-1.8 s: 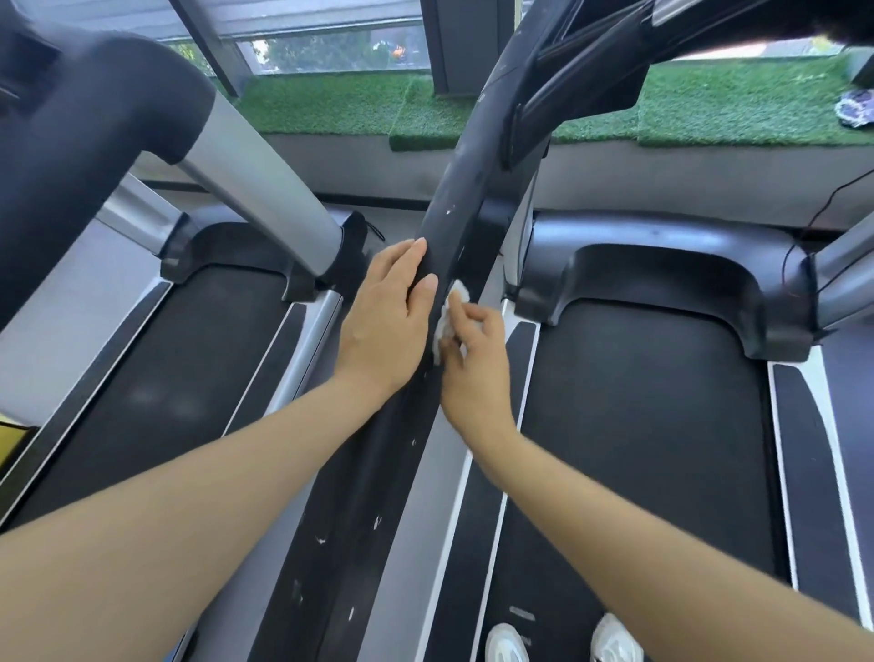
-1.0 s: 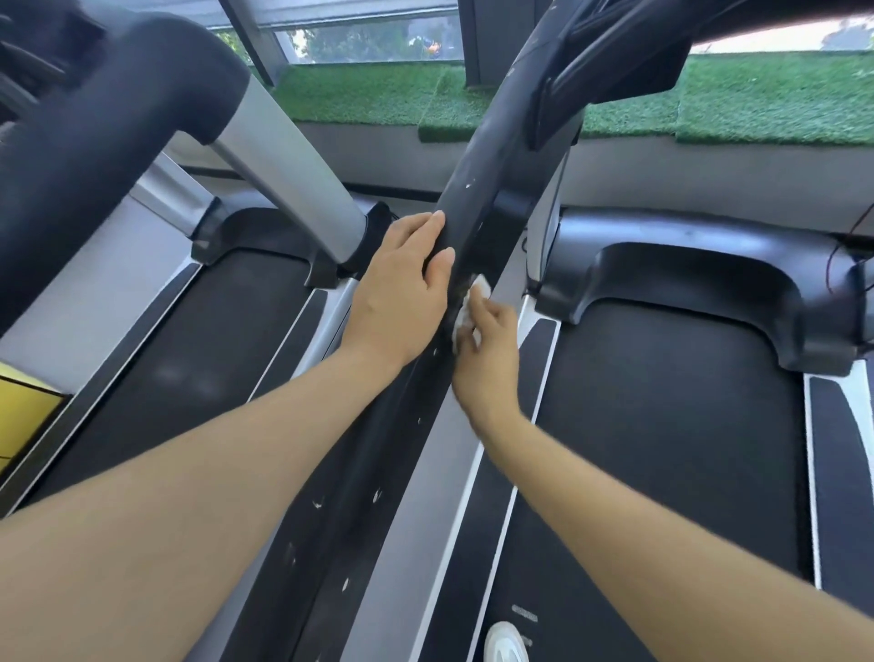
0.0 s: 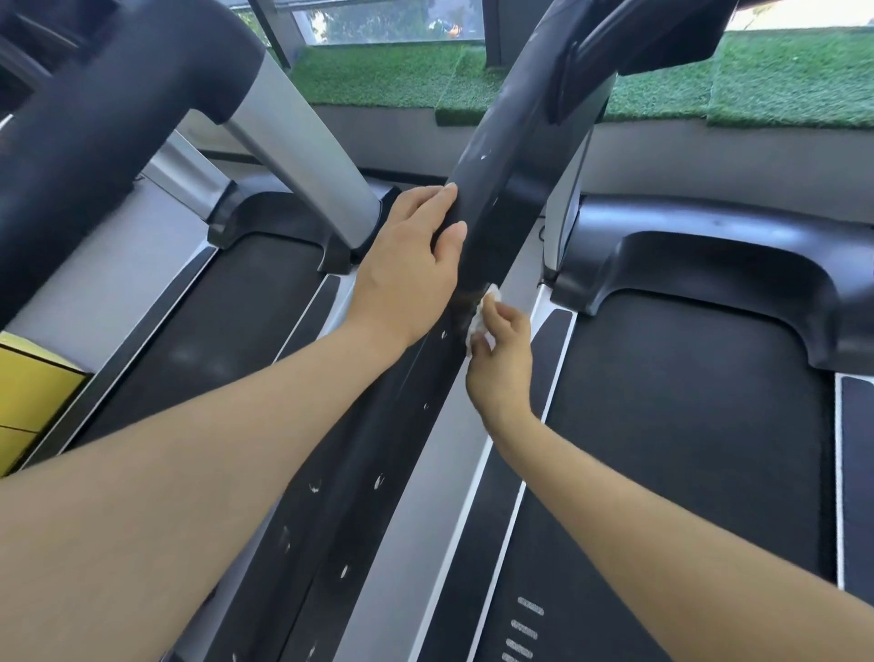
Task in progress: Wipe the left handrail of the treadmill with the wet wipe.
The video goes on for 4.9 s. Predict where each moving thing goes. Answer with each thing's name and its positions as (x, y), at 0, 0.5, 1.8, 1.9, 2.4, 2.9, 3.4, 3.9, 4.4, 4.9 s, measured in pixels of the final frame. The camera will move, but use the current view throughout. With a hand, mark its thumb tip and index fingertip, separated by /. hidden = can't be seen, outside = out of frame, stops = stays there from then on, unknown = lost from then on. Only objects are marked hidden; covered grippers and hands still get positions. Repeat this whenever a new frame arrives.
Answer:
white wet wipe: (482, 313) (465, 343) (458, 284) (468, 265) (444, 300) (426, 343) (414, 359) (432, 367) (440, 374) (453, 360)
left hand: (451, 220)/(446, 180) (453, 216)/(448, 177) (388, 311)/(409, 266) (390, 311)/(410, 267) (394, 311)/(411, 266) (392, 310)/(411, 264) (373, 350)/(389, 299) (351, 395)/(367, 340) stops
right hand: (484, 330)/(489, 300) (472, 352)/(468, 330) (457, 308)/(463, 251) (468, 286)/(476, 228) (439, 331)/(443, 268) (428, 362)/(425, 318) (416, 374)/(419, 331) (420, 355)/(420, 343) (434, 389)/(442, 343) (450, 379)/(458, 335)

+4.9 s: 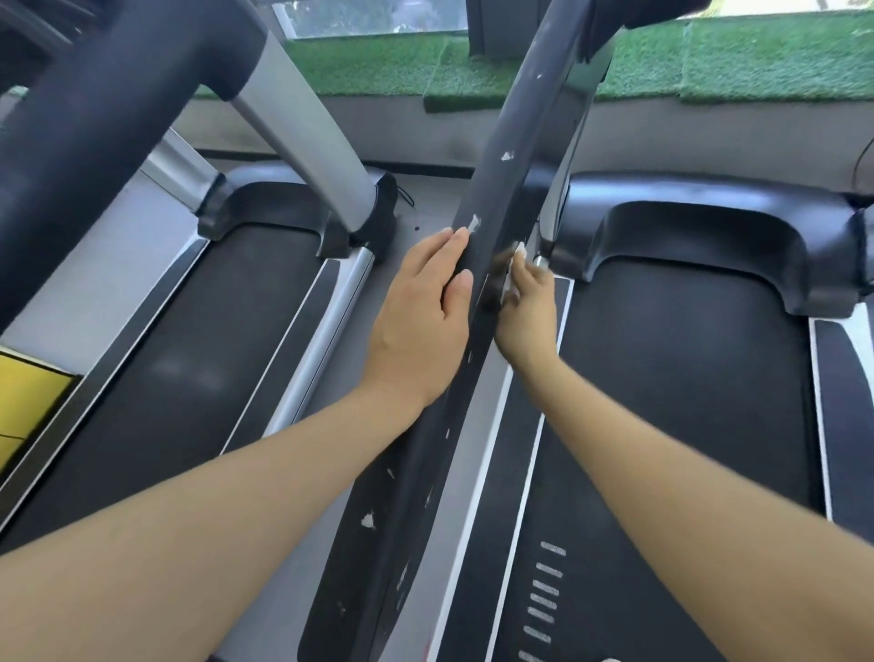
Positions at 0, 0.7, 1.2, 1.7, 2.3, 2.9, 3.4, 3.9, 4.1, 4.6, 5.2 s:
white wet wipe: (511, 270) (517, 274) (487, 348) (483, 363) (468, 364) (489, 286) (474, 327) (477, 317) (455, 376) (438, 442) (465, 408)
left hand: (459, 269)/(462, 226) (460, 268)/(463, 224) (454, 266)/(456, 226) (430, 349)/(432, 295) (431, 350)/(432, 295) (432, 350)/(433, 296) (431, 351)/(432, 297) (431, 349)/(432, 295) (427, 347)/(432, 298) (389, 436)/(401, 378) (393, 439)/(405, 381)
right hand: (510, 286)/(513, 248) (517, 275)/(512, 269) (493, 359)/(493, 328) (486, 360)/(477, 359) (468, 384)/(466, 328) (490, 313)/(493, 252) (478, 346)/(473, 289) (480, 343)/(479, 283) (453, 399)/(449, 349) (440, 459)/(438, 423) (467, 392)/(473, 384)

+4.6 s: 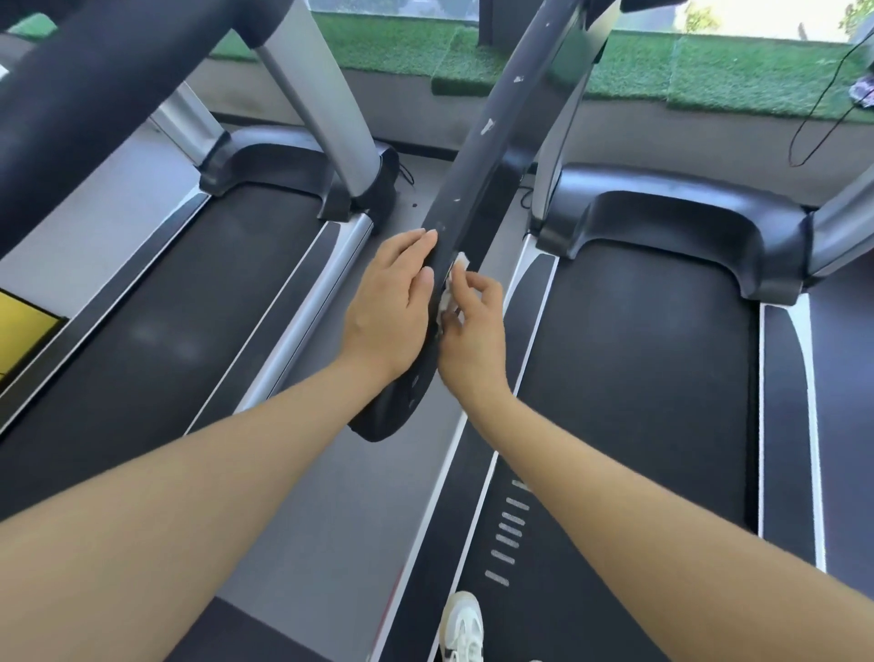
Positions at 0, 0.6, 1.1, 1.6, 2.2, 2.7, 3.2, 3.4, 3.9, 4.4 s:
white wet wipe: (451, 287) (469, 280) (467, 295) (464, 295) (449, 281) (428, 333) (430, 386) (466, 366) (449, 367) (447, 339)
left hand: (418, 263)/(429, 225) (420, 266)/(431, 228) (421, 265)/(430, 228) (420, 265)/(431, 229) (419, 263)/(430, 226) (412, 267)/(425, 236) (406, 334)/(430, 299) (449, 358)/(463, 335) (440, 341)/(437, 344) (398, 303)/(415, 273)
right hand: (452, 296)/(451, 275) (473, 262)/(477, 264) (465, 296)/(459, 295) (465, 296)/(459, 282) (449, 290)/(445, 257) (429, 334)/(422, 309) (437, 407)/(425, 362) (467, 400)/(473, 359) (480, 376)/(464, 339) (452, 337)/(454, 318)

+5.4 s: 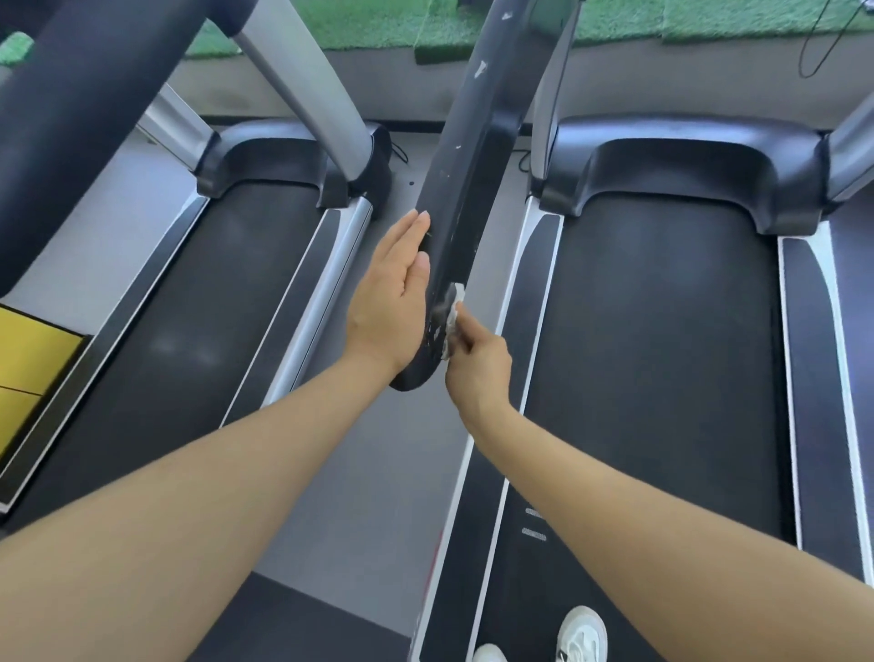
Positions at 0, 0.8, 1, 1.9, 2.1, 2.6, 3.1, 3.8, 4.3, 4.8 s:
white wet wipe: (452, 314) (445, 311) (439, 321) (455, 247) (447, 269) (426, 336) (451, 336) (438, 349) (433, 318) (432, 326)
left hand: (416, 252)/(423, 213) (414, 252)/(421, 214) (415, 252)/(421, 212) (415, 253)/(422, 214) (408, 257)/(417, 216) (397, 278)/(406, 238) stops
right hand: (456, 328)/(447, 305) (449, 324)/(440, 299) (443, 342)/(435, 308) (456, 247)/(448, 217) (446, 269)/(436, 247) (430, 343)/(413, 339) (458, 347)/(447, 339) (449, 354)/(435, 348) (436, 331)/(429, 323) (434, 355)/(424, 335)

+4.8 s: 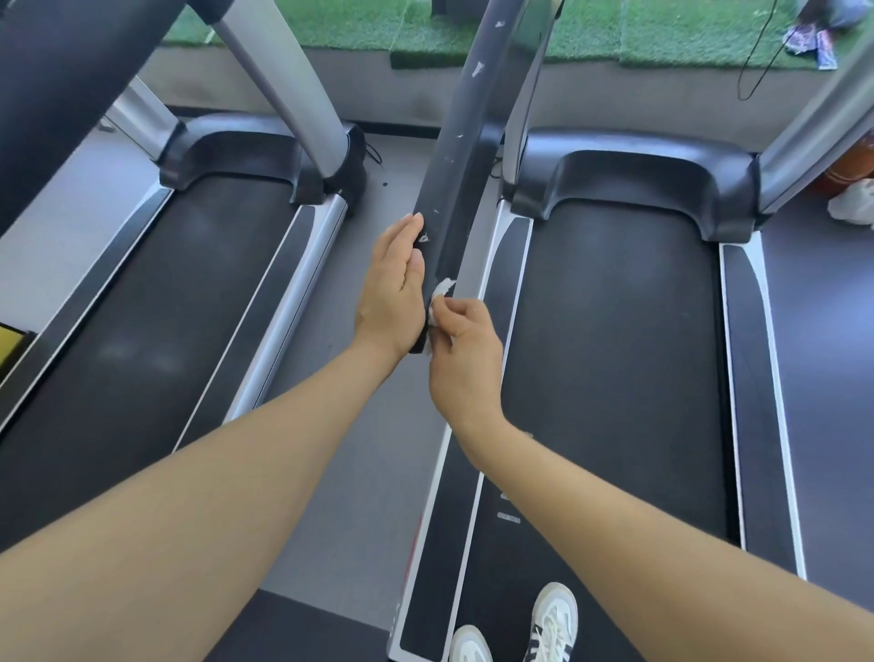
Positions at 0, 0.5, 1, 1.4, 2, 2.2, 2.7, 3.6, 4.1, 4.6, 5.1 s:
white wet wipe: (438, 296) (446, 348) (464, 295) (497, 262) (477, 218) (469, 230) (468, 187) (434, 330) (427, 363) (485, 193) outside
left hand: (408, 253)/(414, 218) (409, 265)/(409, 233) (455, 282)/(446, 258) (484, 251)/(494, 243) (418, 250)/(425, 216) (415, 255)/(419, 227) (402, 278)/(403, 253) (383, 331)/(383, 306) (370, 331)/(364, 309) (428, 176)/(427, 170) outside
right hand: (441, 321)/(430, 305) (457, 351)/(433, 335) (476, 315)/(458, 284) (509, 255)/(486, 234) (493, 219)/(481, 213) (481, 242)/(466, 235) (470, 204)/(471, 185) (433, 337)/(428, 334) (434, 375)/(428, 359) (488, 199)/(500, 186) outside

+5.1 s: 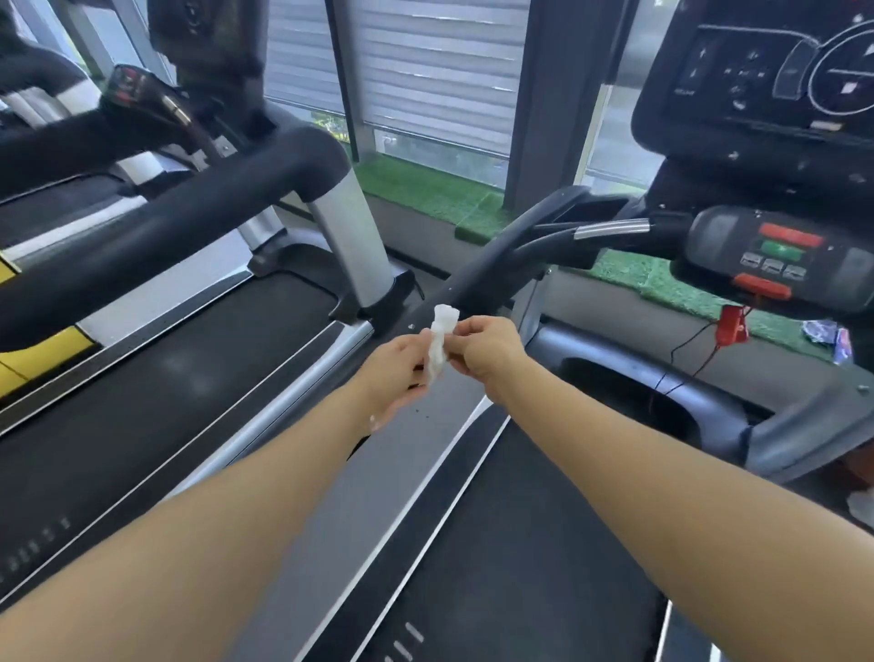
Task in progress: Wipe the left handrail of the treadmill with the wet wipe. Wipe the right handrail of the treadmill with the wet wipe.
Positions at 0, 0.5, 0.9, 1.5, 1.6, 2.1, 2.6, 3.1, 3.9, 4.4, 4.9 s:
white wet wipe: (440, 338) (522, 229) (558, 183) (550, 166) (546, 169) (570, 192) (576, 188) (568, 199) (573, 191) (571, 186) (563, 188)
left hand: (434, 335)/(445, 353) (506, 227)/(514, 227) (559, 182)/(566, 175) (548, 161)/(551, 163) (545, 165)/(547, 169) (560, 194)/(561, 193) (582, 186)/(571, 195) (559, 199)/(555, 207) (568, 195)/(572, 200) (568, 188)/(571, 199) (548, 192)/(569, 193)
right hand: (441, 345)/(445, 344) (539, 235)/(535, 231) (564, 190)/(562, 179) (558, 168)/(562, 166) (553, 169)/(557, 165) (587, 176)/(577, 179) (594, 179)/(584, 180) (591, 186)/(579, 185) (590, 182)/(580, 182) (584, 186)/(573, 187) (580, 193)/(567, 193)

